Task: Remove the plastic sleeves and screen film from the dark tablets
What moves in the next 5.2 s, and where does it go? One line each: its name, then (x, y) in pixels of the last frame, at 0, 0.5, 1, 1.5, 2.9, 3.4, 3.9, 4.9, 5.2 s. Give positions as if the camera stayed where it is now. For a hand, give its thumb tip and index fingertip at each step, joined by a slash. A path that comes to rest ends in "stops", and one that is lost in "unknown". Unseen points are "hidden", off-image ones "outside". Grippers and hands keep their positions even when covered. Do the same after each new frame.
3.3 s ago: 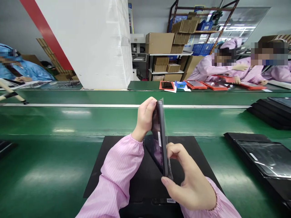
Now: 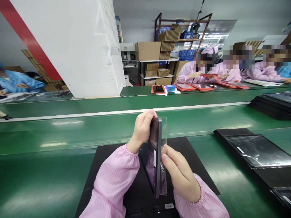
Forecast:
dark tablet with glossy screen: (153, 157) (155, 159) (162, 161) (161, 163) (147, 159) (146, 157) (147, 161) (153, 155) (153, 155)
clear screen film with white label: (152, 157) (153, 159) (161, 161) (160, 163) (147, 159) (145, 158) (146, 161) (152, 155) (153, 155)
left hand: (154, 108)/(155, 124) (156, 110)/(157, 124) (162, 114)/(164, 124) unknown
right hand: (161, 151)/(164, 168) (162, 154)/(168, 170) (160, 157)/(167, 164) (172, 151)/(181, 168) (149, 155)/(156, 150) (148, 152)/(151, 157) (151, 154)/(150, 156) (160, 147)/(158, 149) (161, 147)/(158, 149)

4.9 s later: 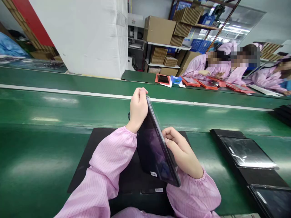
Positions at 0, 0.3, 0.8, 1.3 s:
dark tablet with glossy screen: (156, 145) (156, 146) (155, 140) (155, 137)
clear screen film with white label: (155, 145) (155, 146) (154, 140) (155, 137)
left hand: (143, 88)/(146, 95) (143, 86)/(147, 95) (145, 87)/(146, 97) (149, 91)/(147, 100)
right hand: (164, 138)/(162, 141) (165, 138)/(162, 141) (169, 141)/(166, 148) (177, 151)/(169, 153)

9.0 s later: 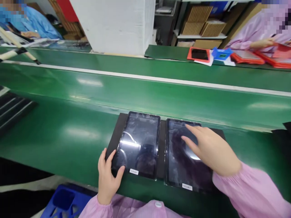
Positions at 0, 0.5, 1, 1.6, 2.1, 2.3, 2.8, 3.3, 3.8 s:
clear screen film with white label: (138, 144) (138, 144) (151, 143) (156, 143) (165, 149) (167, 146) (166, 146) (162, 147) (137, 143)
left hand: (120, 163)/(115, 150) (126, 164)/(117, 149) (128, 168)/(117, 151) (131, 171)/(117, 148) (126, 168)/(116, 148) (125, 168)/(116, 149) (119, 166)/(115, 150) (115, 169)/(114, 150) (117, 172)/(113, 149)
right hand: (184, 134)/(185, 126) (154, 114)/(155, 116) (160, 119)/(166, 120) (154, 120)/(164, 125) (157, 120)/(167, 122) (158, 120)/(167, 122) (158, 120)/(166, 122) (156, 120)/(160, 122) (152, 119)/(149, 110)

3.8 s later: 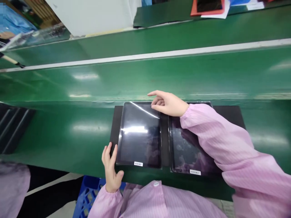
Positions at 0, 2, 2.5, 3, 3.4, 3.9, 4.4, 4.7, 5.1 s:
clear screen film with white label: (191, 142) (191, 142) (191, 142) (191, 142) (191, 142) (191, 142) (191, 142) (201, 143) (207, 147)

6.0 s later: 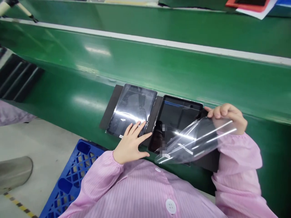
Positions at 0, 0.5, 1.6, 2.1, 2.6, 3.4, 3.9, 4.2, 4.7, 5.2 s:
dark tablet with glossy screen: (132, 112) (132, 112) (132, 112) (132, 112) (132, 112) (132, 112) (132, 112) (135, 119) (134, 118) (130, 121)
clear screen film with white label: (132, 112) (132, 112) (132, 112) (132, 112) (132, 112) (132, 112) (132, 112) (134, 120) (132, 119) (125, 122)
clear screen film with white label: (196, 142) (176, 135) (134, 135) (160, 125) (161, 123) (169, 147) (176, 137) (176, 134) (176, 130) (177, 126)
left hand: (147, 153)/(151, 134) (149, 142)/(150, 133) (146, 138)/(145, 123) (149, 140)/(148, 124) (148, 141)/(150, 124) (148, 140)/(152, 124) (141, 129)/(142, 115) (127, 116)/(118, 105) (124, 105)/(123, 101) (121, 106)/(128, 105)
right hand: (218, 112)/(223, 115) (200, 125)/(198, 120) (144, 160)/(134, 147) (199, 103)/(186, 92) (201, 104)/(191, 98) (189, 180)/(174, 173) (219, 143)/(226, 135) (193, 138)/(198, 134) unknown

